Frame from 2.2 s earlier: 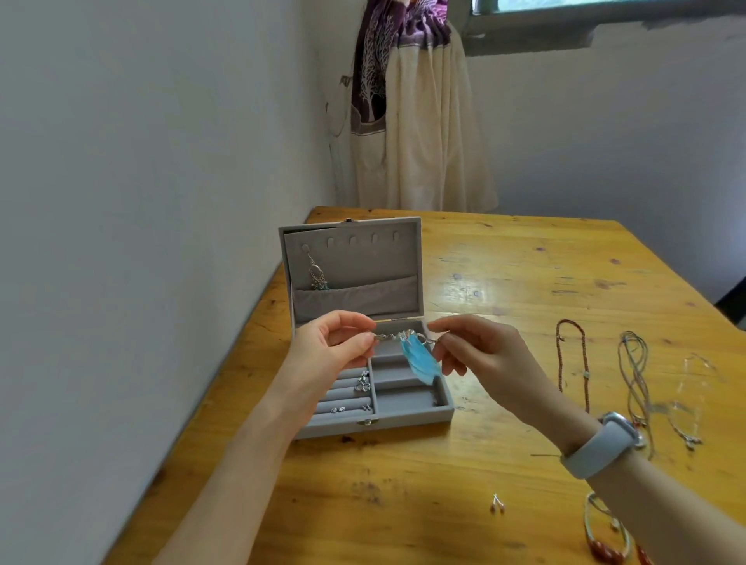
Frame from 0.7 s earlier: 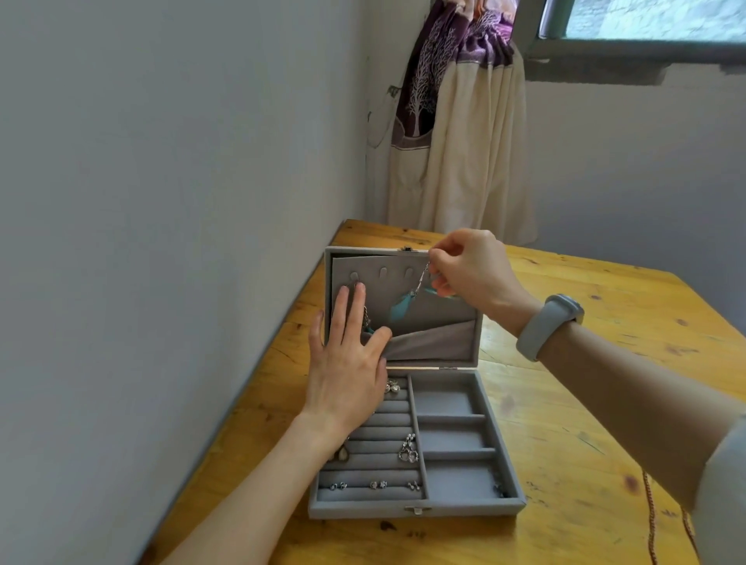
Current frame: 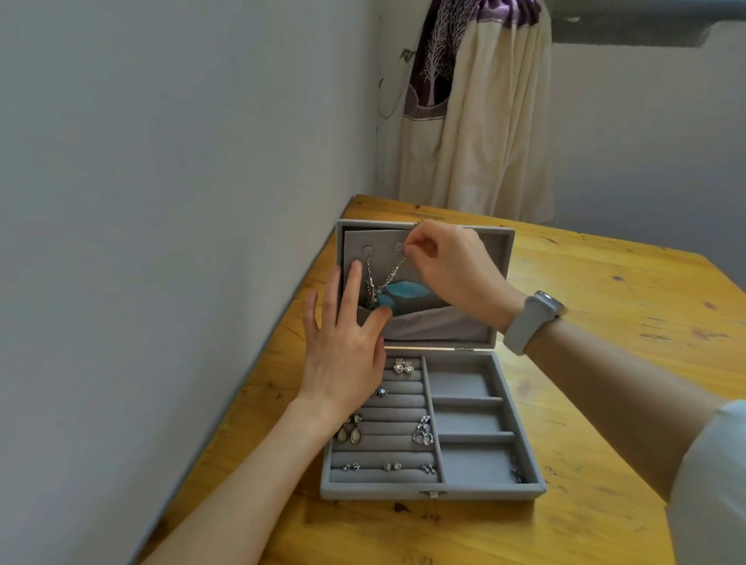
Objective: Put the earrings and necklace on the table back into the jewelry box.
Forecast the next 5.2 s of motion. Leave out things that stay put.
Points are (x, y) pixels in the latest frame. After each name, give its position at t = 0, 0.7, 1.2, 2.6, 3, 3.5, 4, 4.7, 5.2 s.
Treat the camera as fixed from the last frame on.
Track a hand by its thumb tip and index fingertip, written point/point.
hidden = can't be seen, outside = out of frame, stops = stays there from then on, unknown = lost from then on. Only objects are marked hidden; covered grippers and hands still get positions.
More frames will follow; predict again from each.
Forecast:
blue feather earring: (393, 289) (385, 297) (374, 302) (378, 301) (386, 300) stops
dark red beaded necklace: (682, 423) (682, 423) (682, 423) (682, 423) (682, 423) (697, 489) outside (551, 208) (475, 180)
left hand: (373, 337)/(382, 315) (379, 335)/(388, 319) (380, 342)/(393, 313) (368, 343)/(383, 311) (441, 352)/(447, 321) (641, 443)/(616, 392) (639, 448)/(625, 397) (421, 296)/(423, 262) (394, 359)/(394, 336)
right hand: (408, 241)/(401, 244) (390, 244)/(381, 241) (374, 256)/(373, 244) (418, 325)/(397, 310) (530, 372)/(507, 348) (676, 428)/(641, 405) (718, 367)/(712, 366) (600, 92)/(574, 85) (508, 65)/(482, 57)

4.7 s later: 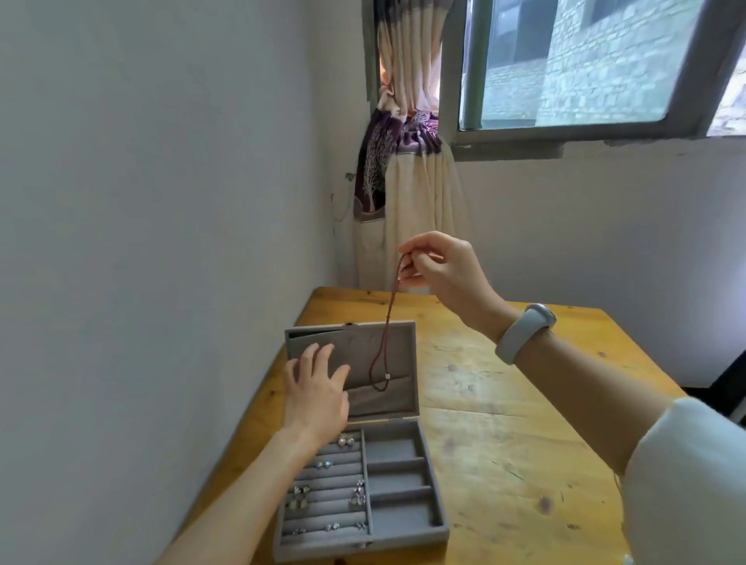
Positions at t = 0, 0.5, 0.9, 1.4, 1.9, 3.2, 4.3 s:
dark red beaded necklace: (386, 332) (349, 314) (341, 359) (335, 369) (337, 369) (332, 356) (332, 356)
cord necklace with round white pendant: hidden hidden hidden hidden hidden (623, 515) (412, 335)
left hand: (347, 382)/(349, 354) (335, 434)/(333, 415) (338, 402)/(341, 385) (333, 419)/(334, 403) (334, 428)/(338, 405) (564, 479)/(549, 441) (347, 426)/(345, 395)
right hand: (418, 254)/(400, 254) (366, 241)/(349, 240) (347, 315)/(338, 318) (330, 330)/(327, 332) (347, 347)/(344, 342) (623, 444)/(616, 432) (406, 280)/(402, 277)

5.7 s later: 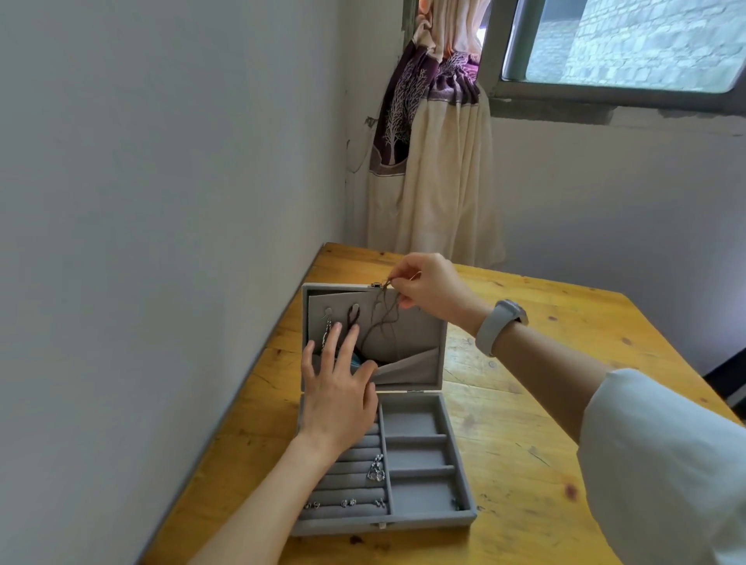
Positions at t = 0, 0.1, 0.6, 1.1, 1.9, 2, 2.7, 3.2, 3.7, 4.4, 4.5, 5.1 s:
thin silver necklace: hidden hidden hidden hidden hidden hidden hidden hidden (698, 528) (697, 427) (641, 396) (442, 315)
left hand: (365, 385)/(367, 376) (366, 385)/(367, 375) (375, 384)/(364, 373) (373, 390)/(370, 368) (362, 385)/(367, 367) (359, 389)/(368, 366) (372, 373)/(378, 355) (602, 478)/(591, 436) (610, 489)/(594, 446) (628, 466)/(600, 395) (600, 444)/(575, 370) (394, 344)/(404, 340)
right hand: (396, 277)/(390, 280) (393, 287)/(386, 289) (385, 301)/(382, 298) (391, 314)/(385, 306) (388, 348)/(388, 350) (386, 354)/(387, 359) (428, 379)/(415, 353) (679, 476)/(654, 452) (713, 459)/(706, 458) (641, 361)/(632, 364) (607, 337)/(595, 336) (437, 250)/(422, 250)

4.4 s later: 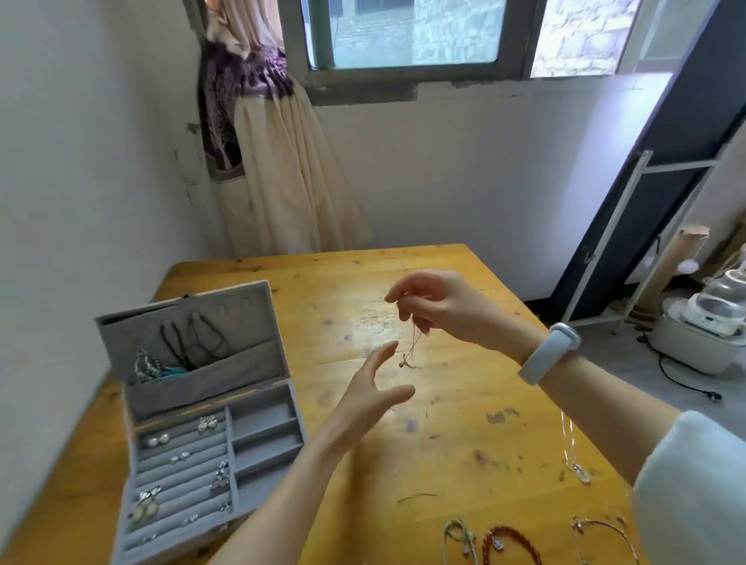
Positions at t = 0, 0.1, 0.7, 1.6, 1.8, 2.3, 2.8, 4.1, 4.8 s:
thin silver necklace: (409, 341) (357, 330) (221, 310) (225, 312) (224, 328) stops
red bead bracelet: (512, 548) (512, 548) (512, 548) (512, 548) (512, 548) (512, 548) (512, 548) (512, 548) (502, 562)
left hand: (422, 388)/(404, 336) (390, 378)/(374, 322) (212, 348)/(224, 341) (221, 402)/(220, 389) (221, 401)/(219, 384) (229, 397)/(224, 383) (230, 397)/(229, 375) (395, 459)/(395, 423) (458, 520)/(446, 502)
right hand: (401, 299)/(388, 304) (364, 287)/(349, 290) (213, 246)/(195, 250) (205, 276)/(196, 270) (224, 296)/(217, 301) (218, 305)/(215, 305) (230, 296)/(234, 298) (433, 435)/(415, 431) (491, 515)/(487, 513)

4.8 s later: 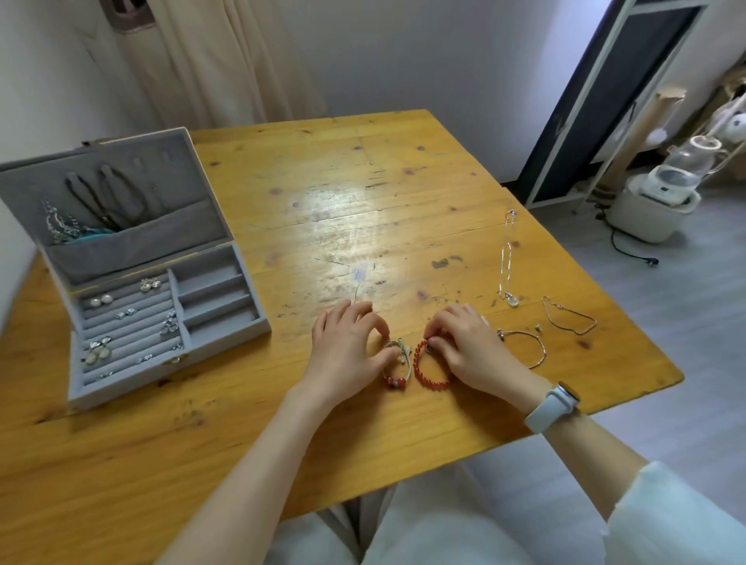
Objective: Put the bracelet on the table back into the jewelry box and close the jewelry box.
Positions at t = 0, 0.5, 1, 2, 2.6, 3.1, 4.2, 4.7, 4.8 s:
pale cord bracelet with red beads: (396, 363) (262, 299) (141, 273) (176, 266) (216, 266) stops
red bead bracelet: (432, 365) (361, 307) (208, 249) (207, 276) stops
silver bangle: (521, 350) (521, 350) hidden hidden hidden hidden (529, 351) (474, 306) (440, 307)
silver chain bracelet: (570, 316) (570, 316) hidden hidden hidden hidden (557, 308) (550, 314) (527, 290)
left hand: (398, 341)/(389, 330) (249, 285)/(251, 286) (128, 266)/(135, 255) (171, 264)/(160, 249) (193, 265)/(199, 257) (188, 267)/(194, 253) (508, 335)/(497, 315) (456, 286)/(464, 294) (416, 266)/(424, 273)
right hand: (427, 335)/(424, 335) (373, 289)/(368, 287) (223, 231)/(207, 229) (190, 254)/(192, 258) (227, 253)/(228, 252) (255, 257)/(233, 250) (556, 320)/(559, 321) (554, 294)/(549, 294) (532, 272)/(528, 272)

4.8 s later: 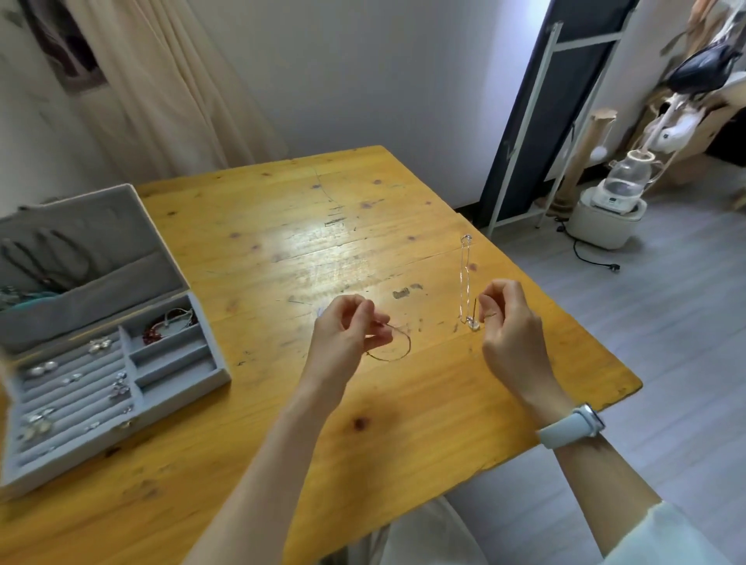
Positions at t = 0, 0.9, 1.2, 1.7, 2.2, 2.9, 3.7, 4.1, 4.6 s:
silver bangle: (388, 343) (56, 360) (52, 345) (55, 344) (53, 349) (58, 353) (138, 351) (142, 351) (153, 357)
silver chain bracelet: (477, 315) (185, 357) (132, 365) (171, 376) (166, 381) (174, 380) stops
left hand: (368, 301)/(376, 308) (62, 322)/(69, 328) (51, 314)/(60, 316) (54, 311)/(65, 312) (48, 315)/(58, 315) (58, 311)/(70, 313) (140, 334)/(136, 337) (138, 338)/(136, 341) (150, 344)/(153, 342)
right hand: (481, 296)/(477, 296) (169, 326)/(149, 326) (128, 335)/(109, 335) (165, 344)/(154, 346) (177, 348)/(168, 351) (158, 342)/(151, 333) (185, 326)/(179, 327) (182, 324)/(179, 324) (184, 337)/(187, 339)

